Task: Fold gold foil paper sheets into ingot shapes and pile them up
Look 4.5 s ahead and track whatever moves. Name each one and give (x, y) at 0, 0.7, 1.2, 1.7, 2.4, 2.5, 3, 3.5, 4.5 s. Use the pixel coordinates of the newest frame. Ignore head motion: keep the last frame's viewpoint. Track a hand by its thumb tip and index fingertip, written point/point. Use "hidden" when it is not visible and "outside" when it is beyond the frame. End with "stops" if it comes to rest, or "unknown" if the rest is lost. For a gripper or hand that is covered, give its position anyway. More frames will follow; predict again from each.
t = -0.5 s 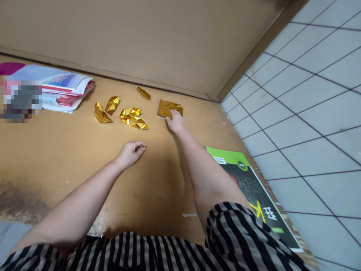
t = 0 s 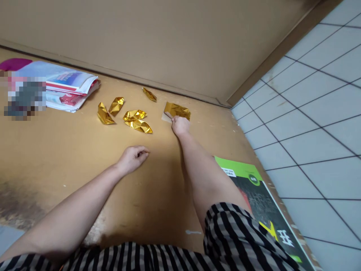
gold foil sheet with beige back: (177, 111) (177, 126) (178, 147) (157, 167) (161, 167) (162, 169) (164, 178) (165, 162) (153, 159)
left hand: (147, 155)/(151, 155) (148, 154)/(150, 155) (146, 146)/(145, 138) (148, 157)/(146, 151) (144, 160)/(144, 151) (142, 154)/(143, 148) (147, 165)/(144, 155) (144, 151)/(145, 151) (157, 187)/(158, 160)

